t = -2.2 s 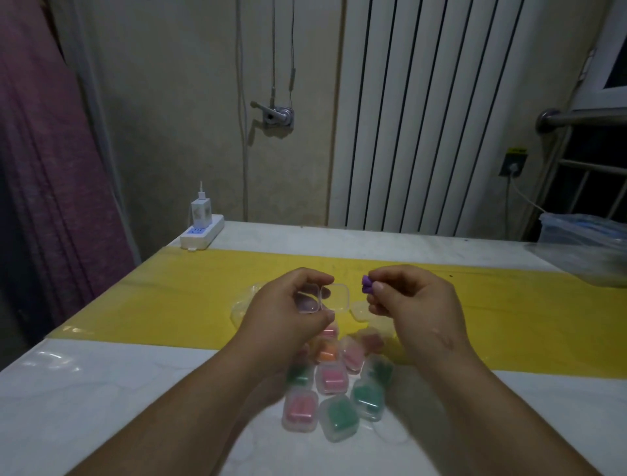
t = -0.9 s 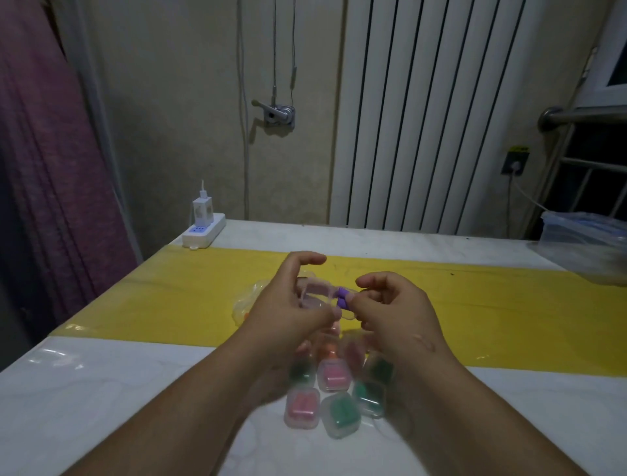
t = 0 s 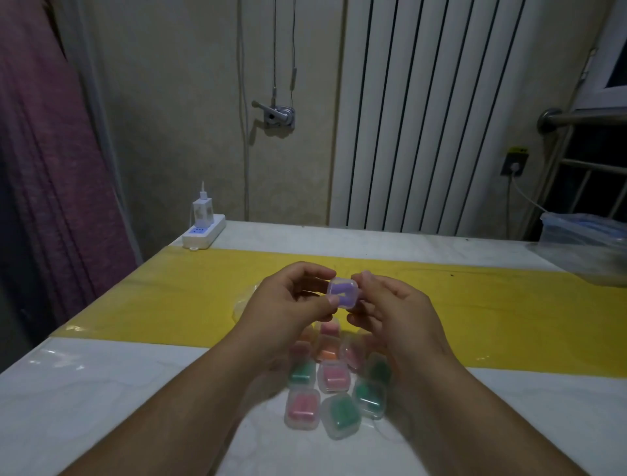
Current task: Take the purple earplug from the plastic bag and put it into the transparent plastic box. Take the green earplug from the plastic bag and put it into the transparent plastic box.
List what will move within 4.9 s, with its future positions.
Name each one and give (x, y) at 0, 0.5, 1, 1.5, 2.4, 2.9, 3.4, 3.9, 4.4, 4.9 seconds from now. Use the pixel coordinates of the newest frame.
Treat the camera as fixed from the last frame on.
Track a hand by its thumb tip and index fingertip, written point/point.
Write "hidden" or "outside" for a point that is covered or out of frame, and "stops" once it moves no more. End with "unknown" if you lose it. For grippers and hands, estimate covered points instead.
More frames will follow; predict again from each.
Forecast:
pair of purple earplugs: (343, 293) (360, 292) (328, 344) (321, 345) stops
small transparent plastic box: (343, 293) (360, 291) (327, 341) (321, 345) stops
clear plastic zip bag: (244, 306) (244, 306) (294, 293) (323, 297) (340, 312) (338, 309) (335, 303) (336, 291) (345, 281) (346, 290)
green earplug: hidden hidden hidden hidden (305, 334) (296, 330) (295, 319) (312, 319) (319, 301) (320, 302)
green earplug: hidden hidden (301, 290) (334, 301) (371, 328) (359, 334) (351, 322) (339, 315) (325, 308) (326, 309)
blue earplug: hidden hidden hidden hidden (348, 300) (345, 299) (344, 289) (349, 279) (353, 289) (358, 300)
blue earplug: hidden hidden hidden hidden (354, 317) (347, 319) (342, 306) hidden hidden hidden
left hand: (341, 298)/(337, 274) (302, 271)/(307, 266) (291, 291)/(285, 256) (311, 282)/(312, 283) (300, 317)/(306, 309) (297, 302)/(301, 304) (300, 286)/(298, 289) (314, 287)/(308, 301) (321, 309)/(330, 275) (317, 312)/(324, 266)
right hand: (358, 275)/(347, 280) (364, 283)/(362, 285) (329, 322)/(333, 323) (335, 277)/(342, 286) (391, 307)/(381, 295) (360, 329)/(356, 320) (355, 307)/(360, 312) (341, 293)/(347, 300) (374, 293)/(347, 299) (344, 304)/(330, 284)

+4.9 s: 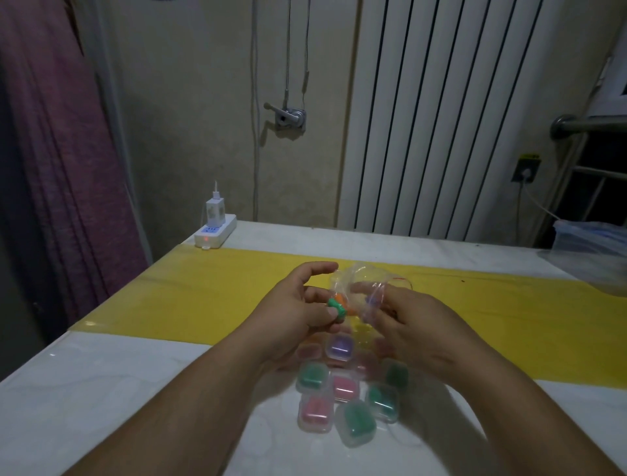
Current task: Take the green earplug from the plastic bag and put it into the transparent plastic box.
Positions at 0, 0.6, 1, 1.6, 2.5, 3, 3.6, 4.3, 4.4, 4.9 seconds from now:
clear plastic zip bag: (362, 293) (358, 288) (357, 306) (353, 305) (356, 306) (358, 308) (354, 300) (309, 290) (306, 296) (261, 304)
green earplug: (334, 304) (309, 307) (316, 308) (320, 304) (330, 303) (339, 298) (349, 292) (381, 282) (378, 283) (355, 302)
green earplug: (340, 311) (312, 312) (319, 314) (324, 310) hidden hidden hidden (382, 303) stops
blue earplug: (372, 303) (368, 299) (369, 321) (359, 335) (356, 331) (351, 335) (356, 325) (304, 305) (298, 314) hidden
left hand: (331, 314)/(339, 268) (301, 316)/(317, 276) (308, 314)/(326, 275) (315, 313)/(329, 272) (338, 311)/(323, 299) (339, 303)/(328, 302) (308, 309)/(316, 293) (287, 288)/(290, 282) (289, 299)/(287, 282) (355, 300)/(362, 295)
right hand: (359, 307)/(344, 287) (372, 286)/(366, 294) (371, 320)/(349, 312) (354, 327)/(355, 344) (343, 320)/(336, 311) (338, 320)/(338, 312) (346, 305)/(351, 294) (384, 286)/(379, 286) (382, 287)/(377, 287) (353, 304)/(350, 305)

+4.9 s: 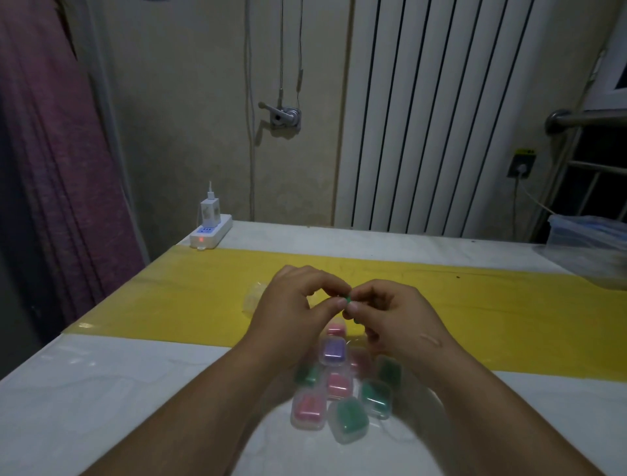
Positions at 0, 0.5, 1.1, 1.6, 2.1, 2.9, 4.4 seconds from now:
green earplug: (348, 299) (320, 278) (339, 287) (362, 288) (387, 288) (361, 298) (355, 302)
green earplug: (372, 303) (368, 304) (350, 303) (364, 298) (389, 298) (364, 306) (354, 311)
small transparent plastic box: hidden hidden hidden hidden hidden (349, 277) (338, 288)
left hand: (347, 297)/(354, 292) (331, 284)/(317, 286) (326, 287)/(331, 283) (325, 273)/(337, 261) (358, 285)/(366, 268) (344, 284)/(354, 262) (337, 294)/(346, 265)
right hand: (346, 302)/(342, 302) (363, 279)/(382, 289) (354, 298)/(354, 286) (369, 292)/(367, 287) (393, 287)/(392, 285) (372, 296)/(359, 294) (357, 293)/(347, 299)

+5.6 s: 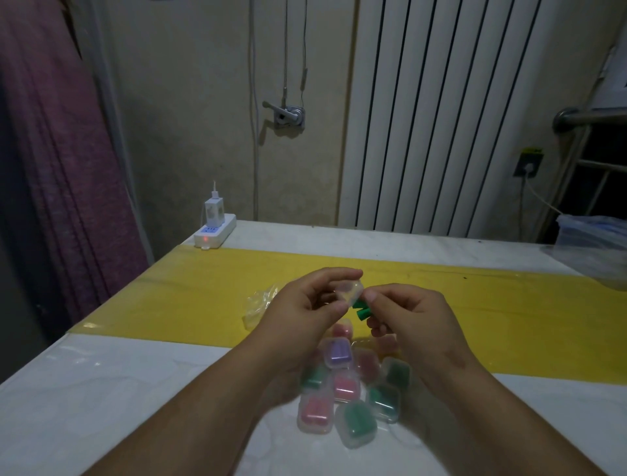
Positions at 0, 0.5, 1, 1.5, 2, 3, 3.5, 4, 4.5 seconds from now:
green earplug: (360, 304) (359, 313) (358, 323) (364, 319) (356, 315) (372, 282) (349, 292) (355, 297) (354, 286)
green earplug: (364, 314) (362, 321) (358, 329) (357, 327) (357, 323) (373, 292) (352, 304) (357, 308) (356, 294)
small transparent plastic box: (348, 292) (347, 296) (345, 299) (345, 295) (346, 294) (343, 299) (336, 300) (341, 298) (355, 288)
left hand: (349, 302)/(365, 274) (355, 305)/(353, 277) (361, 306)/(363, 275) (358, 310)/(357, 286) (357, 304)/(346, 284) (353, 313)/(356, 276) (356, 314)/(356, 277) (357, 314)/(349, 268) (347, 295)/(358, 269)
right hand: (366, 292)/(355, 298) (360, 293)/(350, 309) (353, 297)/(347, 319) (359, 294)/(350, 318) (355, 300)/(345, 308) (382, 286)/(376, 280) (359, 291)/(353, 288) (363, 290)/(369, 280) (384, 276)/(368, 272)

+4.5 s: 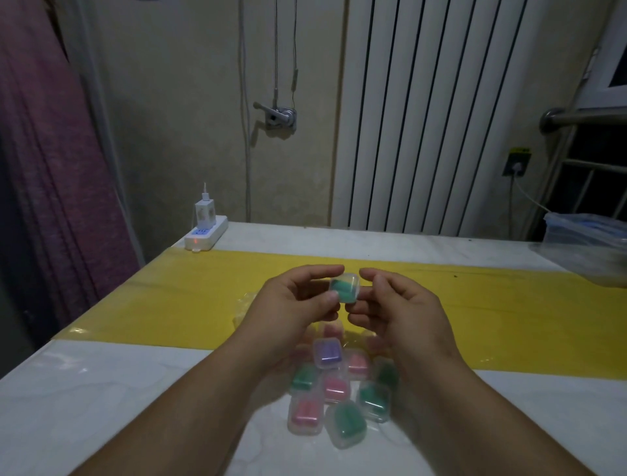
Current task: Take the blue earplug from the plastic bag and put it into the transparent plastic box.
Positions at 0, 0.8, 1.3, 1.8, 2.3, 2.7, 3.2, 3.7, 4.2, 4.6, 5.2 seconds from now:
clear plastic zip bag: (245, 310) (306, 299) (328, 299) (340, 277) (329, 293) (333, 298) (332, 299) (337, 298) (338, 295) (327, 301) (298, 300)
green earplug: (343, 287) (366, 331) (365, 355) stops
green earplug: (345, 294) (366, 339) (362, 362) stops
small transparent plastic box: (344, 289) (366, 333) (363, 358) stops
blue earplug: hidden hidden (327, 308) (332, 263) (323, 281) (333, 288) (346, 299) (354, 299) (358, 285) (364, 283) (359, 287)
blue earplug: hidden hidden (328, 314) (348, 278) (337, 296) (340, 298) (344, 301) (347, 304) (373, 288) (380, 283) (373, 289)
left hand: (337, 296)/(347, 269) (294, 297)/(297, 268) (319, 295)/(317, 297) (315, 264)/(299, 256) (316, 289)/(321, 281) (323, 293)/(327, 279) (319, 296)/(324, 285) (322, 296)/(327, 276) (312, 285)/(312, 283) (298, 293)/(304, 288) (265, 289)/(265, 280)
right hand: (373, 276)/(357, 272) (365, 323)/(372, 320) (337, 297)/(340, 295) (366, 296)/(358, 294) (350, 299)/(343, 296) (348, 302)/(339, 299) (336, 305)/(330, 294) (341, 304)/(336, 299) (358, 288)/(348, 281) (363, 286)/(361, 283) (358, 289)/(354, 283)

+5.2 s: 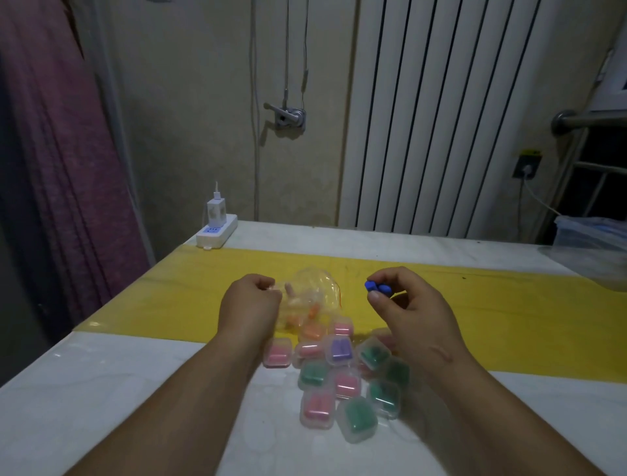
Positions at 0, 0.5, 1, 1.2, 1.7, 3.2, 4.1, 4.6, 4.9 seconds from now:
clear plastic zip bag: (309, 298) (272, 304) (272, 304) (272, 304) (272, 304) (272, 304) hidden hidden hidden
blue earplug: (370, 286) (369, 300) (368, 286) (365, 291) (359, 293) (397, 290) (365, 311) (365, 317) (362, 310)
blue earplug: (384, 289) (359, 299) (353, 297) (355, 300) (355, 302) (396, 298) (360, 317) (365, 324) (363, 318)
small transparent plastic box: hidden hidden hidden hidden hidden (372, 291) (353, 291) (352, 296) (346, 304)
left hand: (277, 287)/(277, 278) (353, 292)/(353, 293) (340, 296)/(346, 283) (345, 297)/(348, 281) (347, 300)/(350, 284) (383, 285)/(385, 269) (361, 304)/(349, 287) (342, 282)/(356, 275) (349, 315)/(361, 288)
right hand: (369, 288)/(366, 282) (354, 303)/(353, 298) (371, 284)/(372, 282) (369, 291)/(372, 285) (360, 298)/(367, 297) (406, 295)/(400, 290) (365, 290)/(353, 305) (367, 306)/(357, 315) (367, 300)/(359, 313)

